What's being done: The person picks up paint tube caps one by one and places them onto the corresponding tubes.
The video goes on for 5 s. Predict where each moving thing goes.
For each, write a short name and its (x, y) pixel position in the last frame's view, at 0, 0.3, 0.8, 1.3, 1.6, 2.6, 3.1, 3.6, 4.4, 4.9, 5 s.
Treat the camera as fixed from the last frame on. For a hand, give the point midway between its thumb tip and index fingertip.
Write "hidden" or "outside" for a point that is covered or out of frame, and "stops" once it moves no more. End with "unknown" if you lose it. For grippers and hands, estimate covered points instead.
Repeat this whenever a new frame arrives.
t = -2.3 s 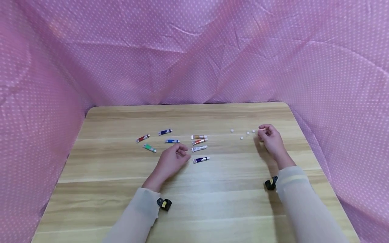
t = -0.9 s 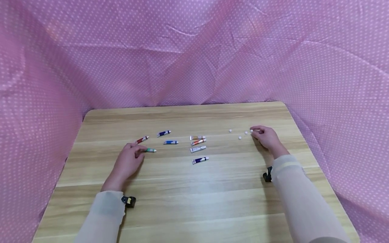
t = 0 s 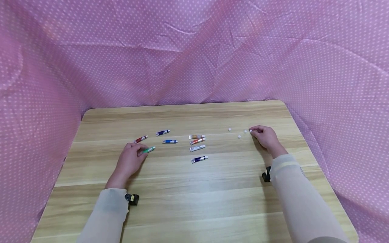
green paint tube: (148, 151) (148, 152) (148, 153) (148, 155) (148, 155) (157, 159) (162, 159) (172, 158) (188, 161) (195, 164) (195, 164)
small white cap: (250, 131) (251, 131) (253, 131) (258, 130) (262, 132) (260, 139) (251, 142) (237, 148) (213, 158) (206, 162) (206, 162)
left hand: (144, 151) (145, 151) (145, 153) (146, 154) (144, 153) (153, 159) (158, 160) (168, 159) (185, 161) (191, 164) (191, 165)
right hand: (248, 131) (248, 131) (250, 130) (254, 129) (258, 132) (256, 136) (247, 141) (233, 148) (210, 157) (203, 162) (203, 162)

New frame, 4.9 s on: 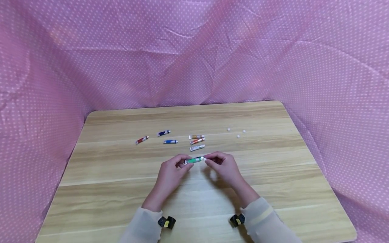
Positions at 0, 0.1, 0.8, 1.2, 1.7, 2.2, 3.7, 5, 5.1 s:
green paint tube: (194, 161) (194, 161) (195, 161) (197, 162) (198, 162) (194, 159) (198, 164) (198, 169) (198, 169)
small white cap: (205, 159) (204, 160) (205, 160) (206, 160) (207, 160) (205, 157) (207, 162) (206, 168) (206, 168)
left hand: (190, 162) (191, 162) (193, 161) (194, 161) (194, 162) (190, 160) (196, 165) (195, 171) (194, 170)
right hand: (202, 159) (202, 160) (202, 160) (204, 160) (205, 159) (204, 156) (204, 163) (242, 131) (243, 129)

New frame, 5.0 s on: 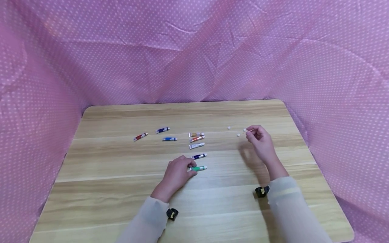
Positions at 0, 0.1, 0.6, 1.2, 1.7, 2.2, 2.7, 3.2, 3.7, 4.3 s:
left hand: (194, 170) (194, 170) (194, 170) (193, 170) (193, 169) (187, 160) (167, 143) (164, 139) stops

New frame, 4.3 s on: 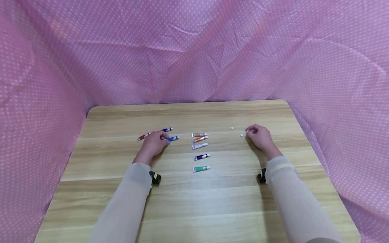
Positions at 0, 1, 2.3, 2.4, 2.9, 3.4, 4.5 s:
bright blue paint tube: (172, 139) (170, 144) (180, 152) (182, 152) (191, 153) (200, 157) (201, 160)
small white cap: (247, 131) (255, 132) (240, 137) (239, 138) (224, 145) (211, 154) (211, 158)
left hand: (167, 140) (166, 145) (175, 153) (176, 153) (185, 154) (194, 157) (195, 160)
right hand: (245, 132) (251, 131) (235, 137) (234, 137) (221, 146) (208, 154) (207, 157)

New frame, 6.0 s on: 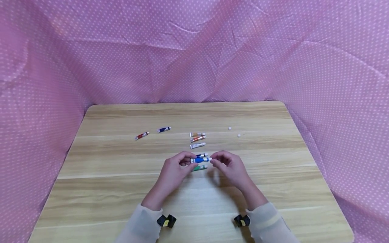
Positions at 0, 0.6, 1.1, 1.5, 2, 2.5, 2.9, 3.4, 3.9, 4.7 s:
bright blue paint tube: (201, 160) (201, 163) (200, 167) (202, 174) (202, 180) stops
small white cap: (210, 159) (210, 163) (209, 165) (210, 172) (210, 179) stops
left hand: (194, 160) (196, 164) (196, 169) (197, 175) (197, 182) (195, 181) (194, 181) (194, 177) (180, 164) (147, 148)
right hand: (208, 159) (208, 163) (207, 165) (218, 154) (239, 133) (238, 134) (236, 134) (237, 135) (236, 136) (239, 134)

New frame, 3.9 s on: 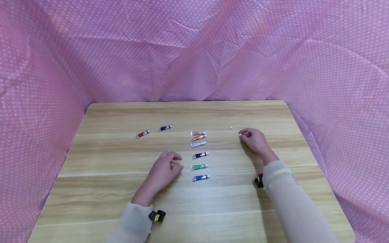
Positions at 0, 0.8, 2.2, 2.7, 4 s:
red paint tube: (143, 134) (143, 134) (143, 134) (142, 134) (153, 147)
small white cap: (240, 134) (243, 133) (261, 146) (259, 148) (238, 154)
left hand: (180, 162) (148, 146) (139, 134) (139, 134) (152, 148)
right hand: (237, 135) (240, 133) (257, 146) (257, 149) (235, 155)

